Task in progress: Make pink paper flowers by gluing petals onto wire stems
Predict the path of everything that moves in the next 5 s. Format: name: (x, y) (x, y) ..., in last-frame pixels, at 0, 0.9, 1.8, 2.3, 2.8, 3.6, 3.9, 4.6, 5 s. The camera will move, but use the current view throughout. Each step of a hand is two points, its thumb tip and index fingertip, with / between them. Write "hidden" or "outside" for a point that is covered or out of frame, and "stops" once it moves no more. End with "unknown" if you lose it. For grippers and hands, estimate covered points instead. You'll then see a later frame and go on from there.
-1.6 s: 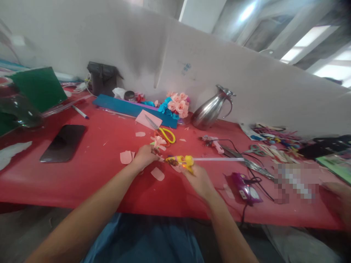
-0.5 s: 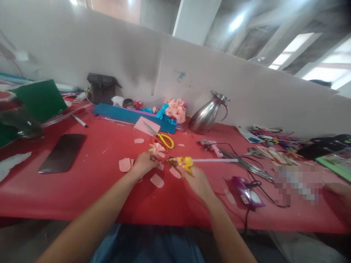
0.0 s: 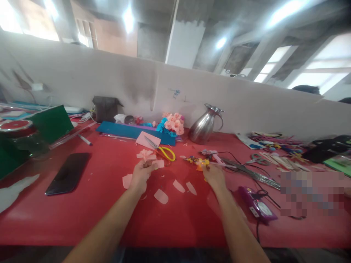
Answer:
yellow hot glue gun: (202, 164) (209, 167) stops
pink paper flower on wire stem: (146, 156) (145, 155) (152, 153) (154, 154) (150, 157) (153, 151) (153, 151) (157, 154) (158, 155)
pink paper petal: (159, 164) (160, 160) (171, 163) (161, 168) (166, 168) (174, 160) (170, 159) (167, 165) (165, 163)
left hand: (158, 163)/(153, 161) (160, 166)/(156, 164) (156, 160)/(160, 164) (160, 166)/(160, 167) (154, 163)/(155, 162) (154, 160)/(156, 165) (157, 160)/(155, 164) (160, 162)/(157, 166) (161, 163)/(159, 162)
right hand: (203, 164)/(204, 169) (162, 166)/(161, 167) (172, 166)/(172, 169) (163, 172)/(165, 175) (167, 172)/(170, 175) (175, 163)/(177, 164) (173, 161)/(174, 163) (170, 164)/(172, 168) (167, 161)/(169, 165)

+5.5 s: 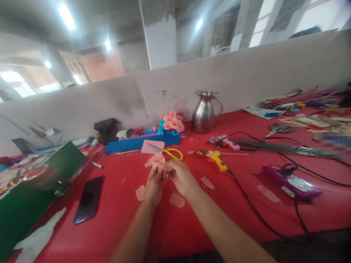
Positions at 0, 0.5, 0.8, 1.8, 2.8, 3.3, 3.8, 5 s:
pink paper flower on wire stem: (159, 161) (159, 161) (160, 161) (163, 163) (165, 166) stops
left hand: (163, 168)/(163, 169) (163, 169)/(162, 170) (165, 169)/(164, 167) (164, 169)/(165, 164) (170, 173)/(172, 167) (167, 175)/(166, 165) (166, 174)/(165, 169) (166, 173)/(165, 173)
right hand: (166, 164)/(172, 168) (165, 163)/(170, 168) (165, 164)/(167, 165) (166, 168)/(163, 163) (169, 171)/(166, 170) (168, 172)/(165, 171) (174, 169)/(172, 167) (172, 173)/(173, 175)

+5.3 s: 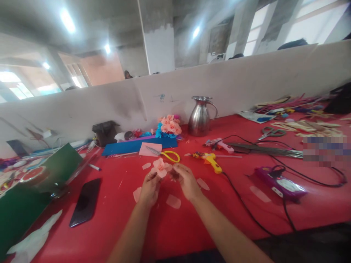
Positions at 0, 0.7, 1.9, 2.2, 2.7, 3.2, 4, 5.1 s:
right hand: (174, 166)/(171, 172) (172, 168)/(169, 169) (166, 170)/(166, 171) (165, 171)/(166, 171) (165, 171)/(165, 169) (165, 172)/(165, 169) (165, 172)/(165, 178) (166, 176)/(161, 176)

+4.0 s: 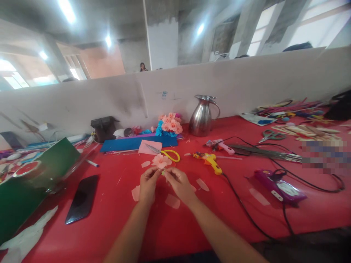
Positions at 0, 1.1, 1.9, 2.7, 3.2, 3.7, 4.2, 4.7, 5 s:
pink paper flower on wire stem: (162, 161) (164, 170) (158, 166) (161, 165) (160, 165) (160, 164) (164, 164) stops
left hand: (161, 170)/(161, 168) (166, 176)/(166, 170) (163, 173)/(163, 172) (164, 175)/(161, 172) (162, 175)/(160, 172) (162, 172)/(159, 170) (164, 171)/(163, 170) (163, 172)/(165, 169) (161, 174)/(163, 172)
right hand: (166, 172)/(165, 177) (167, 176)/(161, 176) (167, 170)/(165, 172) (166, 169)/(165, 174) (165, 169)/(165, 174) (166, 169)/(166, 174) (167, 169)/(167, 173) (169, 175)/(166, 174) (168, 179)/(163, 174)

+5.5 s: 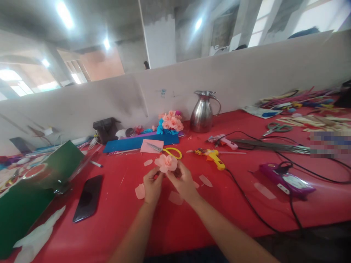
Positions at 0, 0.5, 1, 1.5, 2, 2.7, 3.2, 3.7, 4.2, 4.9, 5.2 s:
pink paper flower on wire stem: (166, 163) (167, 164) (164, 167) (165, 166) (165, 166) (162, 169) (160, 173) (159, 171) (160, 170) (162, 169) (164, 164)
left hand: (164, 171)/(166, 171) (165, 170)/(166, 166) (167, 175)/(165, 168) (167, 173)/(167, 166) (168, 173)/(166, 168) (166, 177)/(163, 170) (164, 178)/(163, 174) (165, 178)/(164, 174) (164, 175)/(164, 173) (162, 174)/(161, 170) (162, 170)/(162, 166)
right hand: (168, 171)/(167, 164) (169, 169)/(167, 168) (168, 172)/(165, 174) (171, 172)/(167, 167) (170, 172)/(168, 170) (167, 176)/(163, 179) (168, 178)/(159, 176) (167, 177)/(160, 177) (166, 175)/(161, 177) (167, 175)/(161, 176) (166, 173)/(163, 175)

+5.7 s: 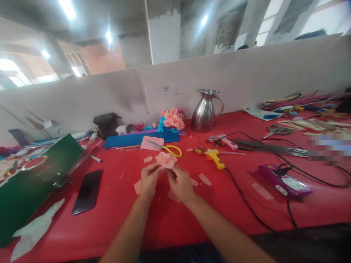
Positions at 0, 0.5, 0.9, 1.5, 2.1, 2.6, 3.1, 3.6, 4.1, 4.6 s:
pink paper flower on wire stem: (166, 159) (167, 162) (167, 161) (164, 161) (163, 161) (163, 161) (164, 160) (158, 158) (158, 155) (161, 156)
left hand: (165, 167)/(165, 162) (169, 171)/(169, 164) (162, 166)/(163, 165) (163, 168)/(162, 169) (162, 168)/(161, 166) (162, 168)/(160, 167) (164, 167)/(163, 167) (162, 165)/(160, 166) stops
right hand: (168, 170)/(164, 170) (171, 172)/(165, 172) (167, 169)/(163, 170) (166, 171)/(162, 172) (164, 171)/(161, 173) (164, 172)/(161, 174) (165, 171)/(162, 173) (166, 170)/(164, 171) (183, 158)/(181, 159) (215, 164)/(219, 158)

